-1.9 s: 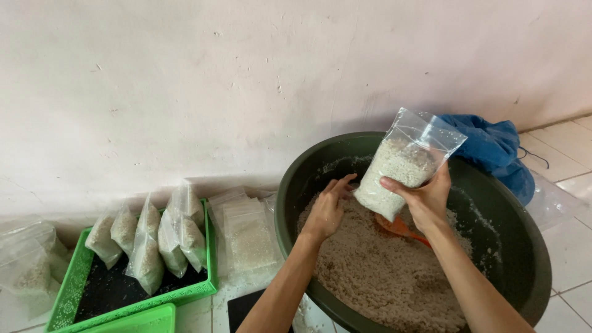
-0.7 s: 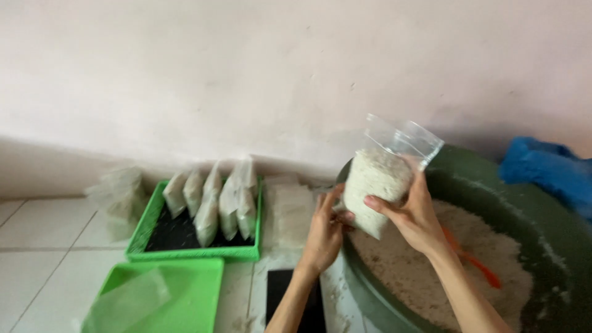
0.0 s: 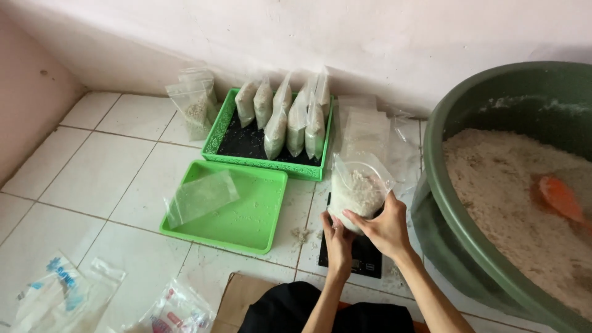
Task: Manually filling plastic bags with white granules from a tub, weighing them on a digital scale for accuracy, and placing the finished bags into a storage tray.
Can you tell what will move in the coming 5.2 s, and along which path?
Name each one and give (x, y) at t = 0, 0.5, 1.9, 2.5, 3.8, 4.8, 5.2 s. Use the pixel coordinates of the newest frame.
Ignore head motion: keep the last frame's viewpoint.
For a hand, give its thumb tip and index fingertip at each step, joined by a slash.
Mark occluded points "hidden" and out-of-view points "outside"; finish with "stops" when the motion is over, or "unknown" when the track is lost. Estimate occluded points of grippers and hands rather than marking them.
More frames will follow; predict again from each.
clear zip bag full of white granules: (357, 194) (368, 208) (363, 212) (362, 213) (359, 224) stops
left hand: (336, 217)/(339, 208) (334, 222)/(333, 195) (334, 221)/(335, 200) (366, 234)/(348, 195) (357, 218)/(354, 213) (347, 223)/(351, 213) (347, 223)/(350, 217)
right hand: (346, 214)/(370, 181) (353, 224)/(378, 196) (400, 222)/(394, 211) (376, 235)/(387, 204) (362, 223)/(368, 219) (370, 226)/(374, 215) (377, 223)/(377, 225)

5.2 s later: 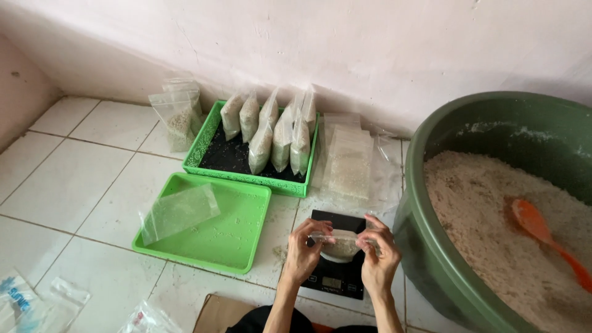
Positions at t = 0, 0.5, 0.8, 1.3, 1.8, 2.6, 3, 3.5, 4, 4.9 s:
clear zip bag full of white granules: (339, 245) (337, 244) (338, 245) (338, 246) (337, 244) (334, 244) (338, 245) (337, 243) (344, 246) (208, 187)
left hand: (328, 243)/(330, 237) (311, 240)/(321, 226) (325, 240)/(324, 236) (330, 241)/(326, 236) (330, 241)/(328, 237) (328, 240)/(326, 235) (333, 240)/(332, 237) (336, 246)/(331, 237) (342, 268)/(338, 233) (231, 191)/(185, 198)
right hand: (357, 243)/(357, 244) (353, 242)/(353, 241) (350, 245)/(352, 246) (345, 246)/(350, 242) (341, 246)/(344, 240) (335, 245)/(339, 241) (340, 246)/(341, 242) (345, 245)/(351, 232) (382, 159)/(380, 161) (387, 175)/(385, 166)

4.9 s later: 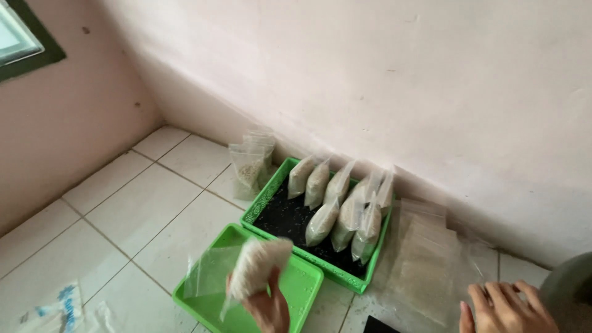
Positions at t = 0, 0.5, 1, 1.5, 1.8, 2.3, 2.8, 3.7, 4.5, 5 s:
clear zip bag full of white granules: (257, 268) (261, 159) (279, 152) (290, 163) stops
left hand: (280, 272)/(232, 268) (274, 164)/(248, 171) (275, 172)/(265, 163) (373, 206)/(378, 215) outside/(590, 296) outside outside outside outside (407, 278)/(399, 262)

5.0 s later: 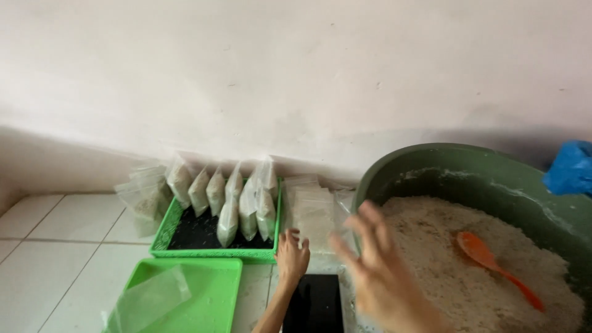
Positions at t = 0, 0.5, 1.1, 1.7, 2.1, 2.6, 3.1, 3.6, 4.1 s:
clear plastic zip bag: (314, 219) (314, 233) (313, 290) (302, 290) (306, 302) (310, 325) (312, 329) (312, 321) (393, 204)
left hand: (306, 241)/(298, 232) (300, 248)/(296, 249) (281, 329)/(283, 316) (329, 297)/(264, 263) (325, 317)/(280, 287) outside/(306, 306) (317, 325)/(303, 302) (305, 320)/(301, 304) (421, 240)/(382, 158)
right hand: (367, 264)/(331, 235) (313, 327)/(309, 332) (322, 322)/(325, 316) (326, 321)/(328, 314) (323, 325)/(330, 305) (324, 332)/(314, 315) (338, 320)/(325, 298) (478, 233)/(471, 222) (500, 274)/(505, 280)

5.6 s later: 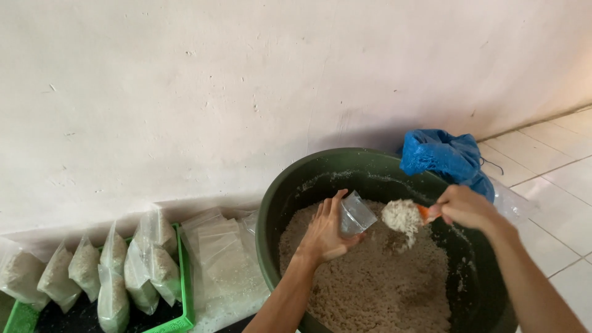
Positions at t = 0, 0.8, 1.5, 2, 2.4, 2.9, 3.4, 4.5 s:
orange plastic rice spoon: (419, 215) (380, 193) (395, 273) (400, 297) (417, 258) (403, 190) (376, 188) (381, 277)
left hand: (362, 237)/(345, 189) (368, 236)/(347, 188) (367, 240)/(347, 192) (366, 233)/(339, 182) (361, 245)/(343, 187) (362, 249)/(344, 190) (364, 247)/(344, 194) (361, 232)/(340, 195)
right hand: (442, 211)/(449, 224) (385, 187)/(395, 182) (411, 279)/(414, 265) (412, 297)/(417, 306) (431, 253)/(450, 262) (417, 181)/(439, 194) (387, 184)/(395, 186) (400, 282)/(407, 279)

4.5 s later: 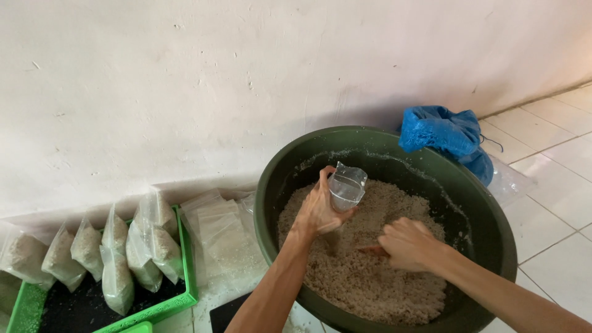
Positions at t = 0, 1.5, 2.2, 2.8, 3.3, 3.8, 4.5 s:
orange plastic rice spoon: (376, 250) (390, 157) (418, 148) (401, 249) (411, 266) (428, 194) (372, 167)
left hand: (357, 207)/(337, 170) (365, 224)/(342, 176) (359, 218)/(338, 183) (354, 210)/(337, 173) (352, 213)/(332, 179) (358, 227)/(341, 177) (360, 221)/(340, 184)
right hand: (395, 254)/(402, 252) (398, 149)/(421, 156) (404, 150)/(405, 167) (408, 249)/(419, 247) (411, 263)/(419, 276) (439, 186)/(465, 204) (381, 157)/(392, 167)

